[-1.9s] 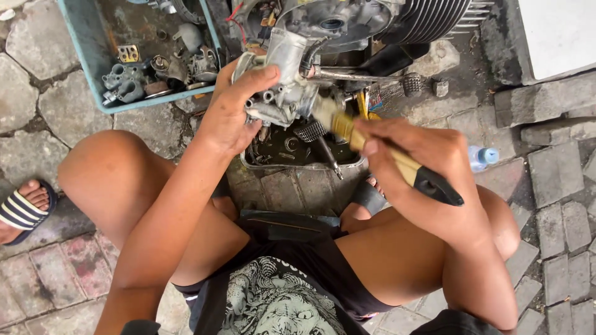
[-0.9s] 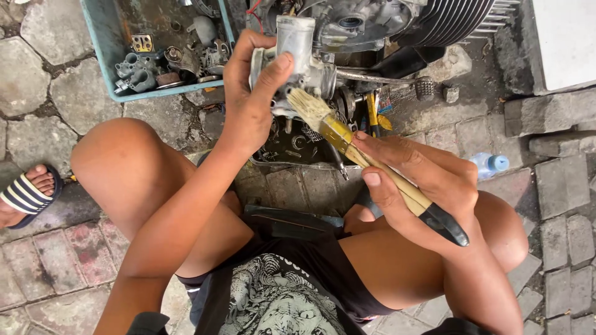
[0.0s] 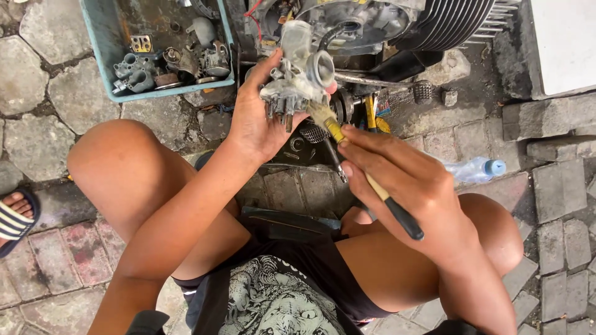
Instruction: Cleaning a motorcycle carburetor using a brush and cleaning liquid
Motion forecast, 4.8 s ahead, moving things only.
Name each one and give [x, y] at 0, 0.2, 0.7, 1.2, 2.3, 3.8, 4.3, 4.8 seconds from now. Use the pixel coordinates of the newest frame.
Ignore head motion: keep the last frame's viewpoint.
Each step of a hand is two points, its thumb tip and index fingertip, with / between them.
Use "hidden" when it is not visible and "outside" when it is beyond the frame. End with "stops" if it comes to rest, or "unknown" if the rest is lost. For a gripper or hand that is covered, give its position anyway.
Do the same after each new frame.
silver metal carburetor: [298, 78] [293, 76] [296, 79] [276, 73] [281, 94] [303, 121] [324, 111] [307, 76]
wooden paintbrush with black tip: [365, 172] [363, 164] [350, 169] [347, 186] [397, 176] [411, 165] [424, 165] [381, 153]
left hand: [279, 55]/[296, 55] [272, 58]/[306, 59] [277, 70]/[304, 71] [273, 66]/[309, 76] [289, 70]/[304, 109] [296, 103]/[312, 95] [319, 122]/[310, 107] [297, 79]/[281, 68]
right hand: [348, 169]/[342, 152] [350, 170]/[347, 143] [337, 171]/[335, 160] [331, 189]/[325, 175] [376, 176]/[369, 166] [401, 165]/[400, 164] [396, 145]/[384, 146] [367, 153]/[356, 139]

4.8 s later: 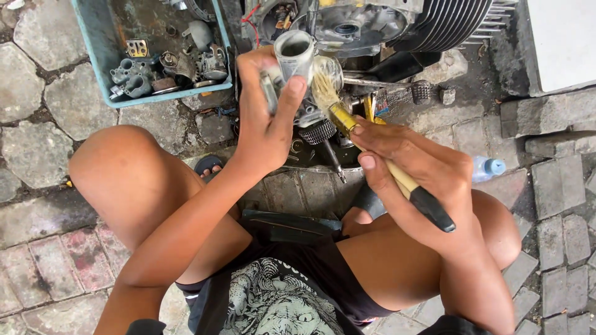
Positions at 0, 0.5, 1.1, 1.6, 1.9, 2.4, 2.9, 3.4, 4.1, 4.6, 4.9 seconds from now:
silver metal carburetor: [305, 79] [305, 93] [313, 88] [309, 87] [295, 73] [278, 75] [273, 64] [268, 54] [237, 44] [228, 43] [237, 45]
wooden paintbrush with black tip: [382, 156] [371, 155] [357, 172] [356, 180] [356, 181] [341, 176] [347, 179] [313, 154] [294, 162] [294, 162] [307, 151]
left hand: [296, 83]/[279, 72] [299, 75]/[302, 82] [312, 84]/[301, 52] [303, 74]/[301, 56] [281, 62]/[256, 23] [282, 85]/[263, 51] [233, 42]/[264, 26] [260, 35]/[272, 36] [249, 41]/[269, 39] [247, 42]/[277, 22] [252, 41]/[288, 18]
right hand: [368, 157]/[357, 143] [362, 154]/[351, 147] [341, 164]/[332, 153] [335, 169]/[335, 168] [340, 173]/[337, 162] [326, 173]/[320, 165] [333, 181]/[329, 158] [301, 156]/[297, 140] [280, 168]/[272, 153] [277, 167]/[270, 155] [293, 147]/[290, 146]

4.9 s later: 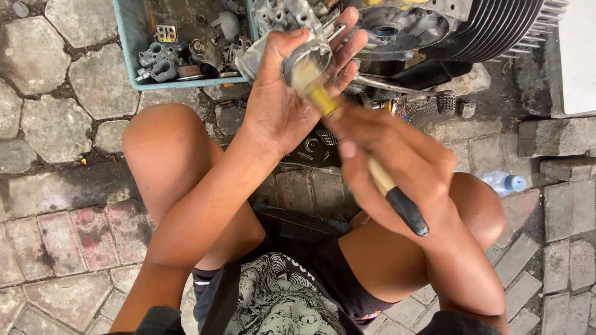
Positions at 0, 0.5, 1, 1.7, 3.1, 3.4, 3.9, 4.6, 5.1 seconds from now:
silver metal carburetor: [289, 37] [293, 34] [291, 29] [298, 41] [347, 52] [342, 47] [343, 54] [340, 35] [335, 29]
wooden paintbrush with black tip: [359, 147] [360, 142] [377, 136] [390, 140] [464, 98] [463, 133] [398, 153] [382, 146] [407, 145]
left hand: [306, 34]/[341, 15] [311, 36]/[316, 45] [297, 47]/[338, 41] [255, 19]/[298, 17] [366, 97]/[364, 28] [370, 89]/[356, 34] [364, 93]/[347, 30] [361, 76]/[347, 32] [353, 76]/[346, 52]
right hand: [346, 141]/[340, 140] [345, 139]/[341, 134] [365, 126]/[359, 115] [376, 129]/[372, 120] [498, 85]/[471, 75] [516, 146]/[482, 133] [393, 164]/[383, 156] [375, 154]/[366, 129] [397, 130]/[398, 121]

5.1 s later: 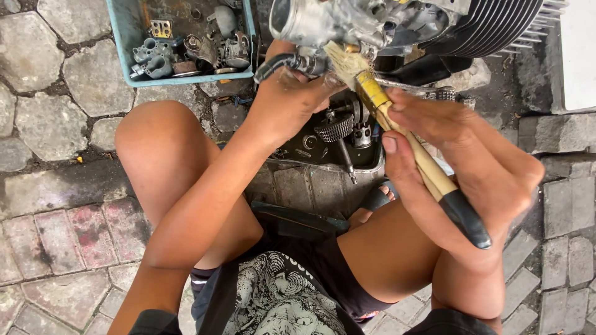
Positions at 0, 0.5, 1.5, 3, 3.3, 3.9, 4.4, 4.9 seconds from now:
silver metal carburetor: [331, 23] [332, 26] [318, 29] [297, 34] [280, 57] [265, 57] [260, 55] [275, 46]
wooden paintbrush with black tip: [405, 144] [374, 140] [345, 146] [411, 155] [398, 164] [385, 133] [384, 160] [344, 183]
left hand: [350, 72]/[342, 47] [269, 19]/[297, 7] [265, 26]/[306, 29] [252, 18]/[333, 15] [235, 11]/[289, 26] [228, 3]/[278, 14] [208, 14]/[269, 28] [221, 16]/[276, 17]
right hand: [395, 129]/[395, 120] [354, 140]/[359, 120] [332, 141]/[329, 122] [391, 134]/[385, 128] [376, 153]/[370, 144] [368, 143]/[372, 120] [365, 156]/[366, 151] [322, 190]/[319, 170]

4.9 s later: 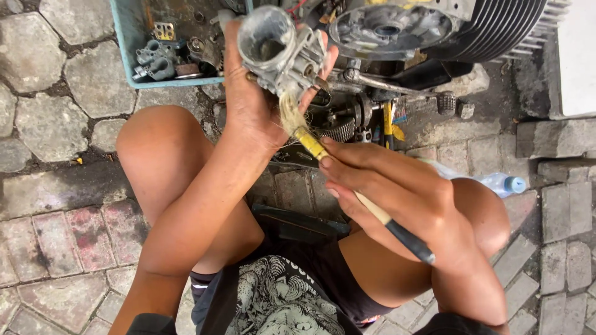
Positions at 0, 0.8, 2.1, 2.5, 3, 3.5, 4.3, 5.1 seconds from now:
silver metal carburetor: [282, 51] [317, 87] [336, 62] [345, 56] [335, 44] [338, 55] [303, 39] [316, 51]
wooden paintbrush with black tip: [352, 186] [419, 188] [392, 168] [432, 148] [377, 163] [378, 167] [358, 169] [363, 176]
left hand: [231, 21]/[284, 23] [338, 66]/[333, 67] [298, 22]/[357, 35] [352, 82]/outside [293, 37]/[329, 1] [266, 26]/[344, 20] [272, 33]/[306, 5] [289, 39]/[323, 34]
right hand: [330, 193]/[327, 173] [396, 175]/[398, 177] [377, 173]/[375, 150] [419, 157]/[423, 144] [360, 163]/[360, 147] [363, 165]/[361, 147] [345, 165]/[341, 146] [351, 183]/[340, 158]

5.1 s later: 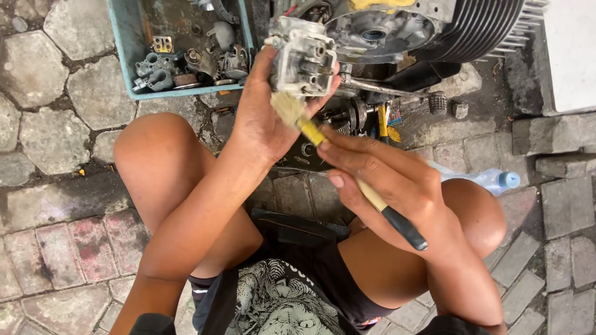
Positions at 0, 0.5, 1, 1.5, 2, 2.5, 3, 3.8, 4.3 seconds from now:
silver metal carburetor: [303, 56] [309, 64] [308, 57] [307, 61] [307, 62] [306, 53] [311, 67] [309, 69] [296, 61]
wooden paintbrush with black tip: [346, 170] [350, 168] [386, 157] [375, 171] [384, 168] [381, 179] [363, 185] [371, 173] [336, 170]
left hand: [276, 46]/[309, 39] [286, 41]/[306, 41] [284, 31]/[306, 26] [292, 35]/[333, 26] [276, 42]/[279, 48] [293, 65]/[290, 22] [299, 55]/[312, 31] [323, 73]/[310, 51] [269, 36]/[253, 48]
right hand: [335, 177]/[325, 154] [333, 172]/[329, 156] [362, 169]/[361, 155] [358, 166]/[359, 145] [367, 157]/[360, 140] [362, 177]/[355, 158] [340, 171]/[339, 153] [348, 163]/[341, 148] [324, 173]/[317, 156]

